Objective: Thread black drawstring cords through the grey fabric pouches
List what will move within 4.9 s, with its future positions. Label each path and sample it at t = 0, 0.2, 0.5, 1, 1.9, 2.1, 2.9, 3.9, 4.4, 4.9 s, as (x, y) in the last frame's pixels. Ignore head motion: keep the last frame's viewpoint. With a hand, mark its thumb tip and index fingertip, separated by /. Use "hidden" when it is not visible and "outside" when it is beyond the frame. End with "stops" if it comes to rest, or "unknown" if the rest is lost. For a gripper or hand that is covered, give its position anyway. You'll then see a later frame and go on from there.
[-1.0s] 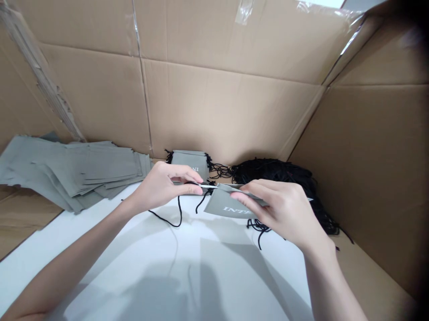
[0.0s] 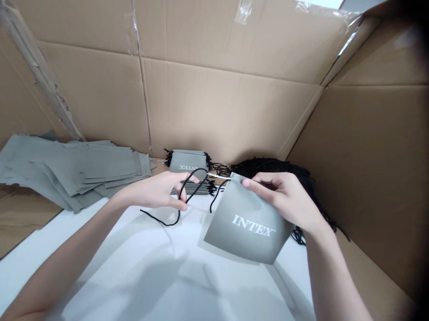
grey INTEX fabric pouch: (249, 221) (247, 222) (243, 222) (241, 219) (242, 223) (241, 222) (235, 224) (213, 227) (198, 198) (198, 192)
black drawstring cord: (179, 203) (191, 214) (195, 205) (195, 208) (190, 201) (196, 205) (193, 205) (183, 203) (181, 210) (179, 217)
black drawstring cord: (214, 198) (212, 198) (209, 198) (207, 198) (207, 202) (204, 199) (202, 202) (261, 252) (236, 228) (221, 231)
thin metal threading needle: (225, 178) (221, 180) (218, 180) (217, 178) (215, 183) (215, 183) (211, 187) (212, 192) (246, 192) (241, 182)
left hand: (188, 207)/(199, 181) (190, 199)/(195, 175) (205, 177)/(205, 163) (205, 177)/(206, 158) (204, 182)/(208, 179) (204, 188)/(204, 179) (204, 186)/(206, 175) (206, 194)/(209, 181) (183, 161)/(181, 169) (180, 155)/(180, 162)
right hand: (243, 181)/(260, 198) (240, 182)/(260, 198) (236, 183)/(255, 199) (236, 182)/(246, 197) (235, 186)/(252, 203) (236, 186)/(250, 202) (228, 189)/(248, 204) (211, 200)/(221, 210) (245, 174)/(238, 174) (239, 181)/(241, 188)

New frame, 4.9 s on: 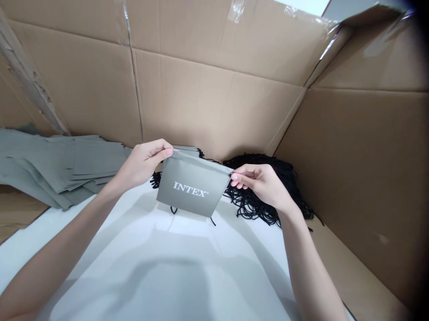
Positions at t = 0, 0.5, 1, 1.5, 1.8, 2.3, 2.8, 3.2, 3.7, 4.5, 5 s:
grey INTEX fabric pouch: (192, 185) (192, 180) (193, 183) (192, 175) (191, 184) (177, 246) (173, 266) (171, 275) (156, 289) (150, 276) (150, 260)
black drawstring cord: (174, 210) (172, 202) (170, 207) (158, 200) (154, 194) (125, 241) (129, 244) (117, 261) (111, 251) (140, 220) (204, 251)
black drawstring cord: (212, 220) (211, 213) (216, 212) (211, 205) (211, 201) hidden hidden hidden (104, 260) (207, 246) (107, 235)
thin metal threading needle: (231, 176) (235, 173) (233, 174) (235, 169) (235, 182) (236, 233) hidden hidden hidden hidden (235, 246)
left hand: (174, 150)/(174, 158) (168, 148)/(169, 153) (171, 151)/(171, 157) (166, 147)/(171, 153) (163, 159)/(165, 164) (138, 214)/(142, 221) (137, 233)/(146, 236) (134, 240)/(142, 242) (135, 221)/(128, 240) (121, 230)/(118, 241) (123, 215)/(117, 223)
right hand: (230, 175)/(231, 181) (237, 175)/(240, 182) (232, 174)/(236, 181) (235, 170)/(239, 178) (235, 183)/(235, 191) (234, 235)/(239, 254) (229, 235)/(232, 253) (227, 240)/(238, 262) (222, 259)/(226, 283) (238, 260)/(245, 290) (251, 247)/(257, 270)

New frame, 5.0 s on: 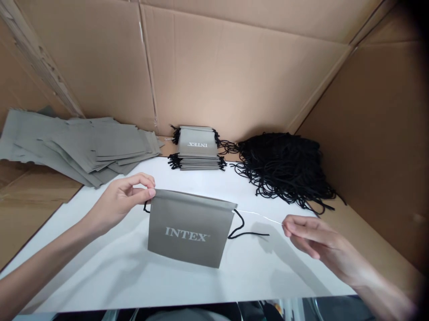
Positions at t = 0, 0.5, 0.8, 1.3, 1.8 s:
grey INTEX fabric pouch: (188, 228) (187, 223) (194, 237) (198, 225) (194, 228)
black drawstring cord: (239, 221) (236, 214) (242, 210) stops
thin metal threading needle: (265, 218) (265, 209) (267, 203) (270, 204) (274, 206)
left hand: (158, 189)/(152, 197) (155, 188)/(147, 197) (161, 195)/(152, 205) (162, 189)/(166, 192) (166, 190)/(162, 202)
right hand: (283, 219)/(288, 239) (283, 208)/(286, 228) (282, 204)/(290, 222) (285, 204)/(288, 220) (286, 204)/(291, 221)

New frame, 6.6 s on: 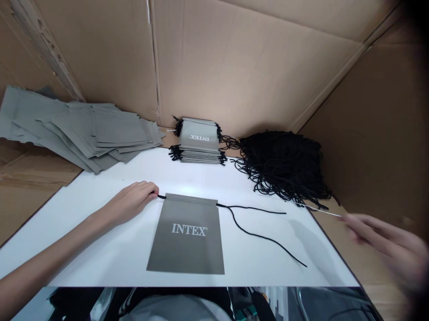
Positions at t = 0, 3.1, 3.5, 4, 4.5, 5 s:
grey INTEX fabric pouch: (188, 235) (191, 218) stops
black drawstring cord: (231, 212) (232, 207) (235, 204) (233, 199) (235, 201) (233, 198)
black drawstring cord: (245, 208) (233, 213) stops
thin metal threading needle: (325, 212) (208, 171) stops
left hand: (156, 193)/(155, 198) (194, 178)/(197, 168) (210, 199)/(211, 193) (202, 185)/(205, 182) (223, 194)/(220, 192) (220, 194)/(218, 193)
right hand: (342, 214)/(335, 220) (252, 195)/(242, 185) (241, 220)/(237, 223) (242, 198)/(237, 195) (250, 206)/(243, 206) (241, 203)/(239, 208)

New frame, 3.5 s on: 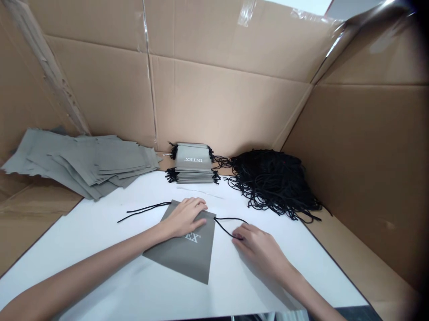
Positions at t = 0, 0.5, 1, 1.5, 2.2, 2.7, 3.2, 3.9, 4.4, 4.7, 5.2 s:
black drawstring cord: (227, 220) (225, 216) (228, 219) (225, 216) (216, 225) stops
black drawstring cord: (224, 228) (224, 228) (224, 228) (224, 228) (224, 228) (221, 215) (223, 213) (218, 198) (206, 190) (213, 198) (216, 200)
thin metal threading needle: (201, 192) (201, 192) (201, 192) (201, 192) (201, 192) (201, 192) (201, 192) (193, 189) (226, 189) (243, 215) (245, 221)
left hand: (206, 218)/(207, 212) (198, 205)/(200, 202) (218, 212)/(216, 211) (216, 213)/(214, 212) (208, 211)/(219, 217) (216, 214)/(214, 217) (220, 219)/(220, 215) (220, 204)/(224, 213) (205, 186)/(211, 192) (213, 196)/(214, 206) (214, 198)/(213, 208)
right hand: (238, 238)/(235, 242) (236, 215)/(232, 213) (245, 223)/(239, 224) (237, 220)/(235, 226) (223, 224)/(225, 225) (222, 221)/(222, 223) (222, 216)/(226, 218) (188, 190)/(189, 188) (215, 180)/(216, 185) (223, 197)/(223, 202) (221, 199)/(222, 205)

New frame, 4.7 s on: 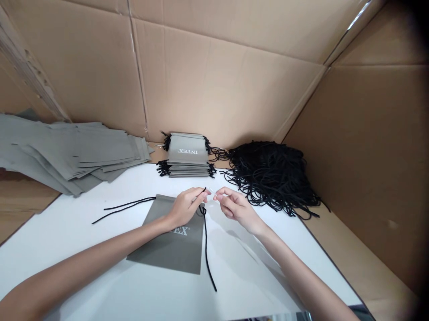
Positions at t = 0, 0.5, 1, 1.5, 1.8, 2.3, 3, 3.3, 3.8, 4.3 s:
grey INTEX fabric pouch: (170, 238) (170, 238) (170, 238) (170, 238) (170, 238) (169, 234) (164, 232) (169, 224) (186, 207) (191, 193)
black drawstring cord: (206, 232) (206, 232) (206, 232) (206, 232) (206, 232) (206, 232) (201, 229) (209, 227) (218, 212) (222, 222)
black drawstring cord: (202, 202) (204, 205) (205, 204) (205, 202) (207, 201) (207, 197) (198, 227) (206, 218) (216, 208) (147, 199)
thin metal threading needle: (238, 218) (240, 225) (243, 230) (243, 231) (242, 232) (239, 231) (233, 221) (241, 200) (276, 208) (270, 250)
left hand: (205, 193)/(206, 204) (207, 196)/(205, 206) (209, 196)/(207, 203) (210, 198)/(213, 192) (210, 195)/(212, 197) (217, 192)/(219, 194) (189, 204)/(191, 202) (193, 197)/(194, 198) (200, 188)/(201, 196) (201, 223)/(199, 233)
right hand: (216, 195)/(217, 201) (215, 198)/(215, 204) (215, 199)/(217, 204) (214, 201)/(216, 206) (212, 202)/(214, 207) (209, 208)/(211, 213) (210, 209)/(210, 212) (226, 200)/(221, 204) (236, 197)/(230, 197) (243, 236)/(229, 231)

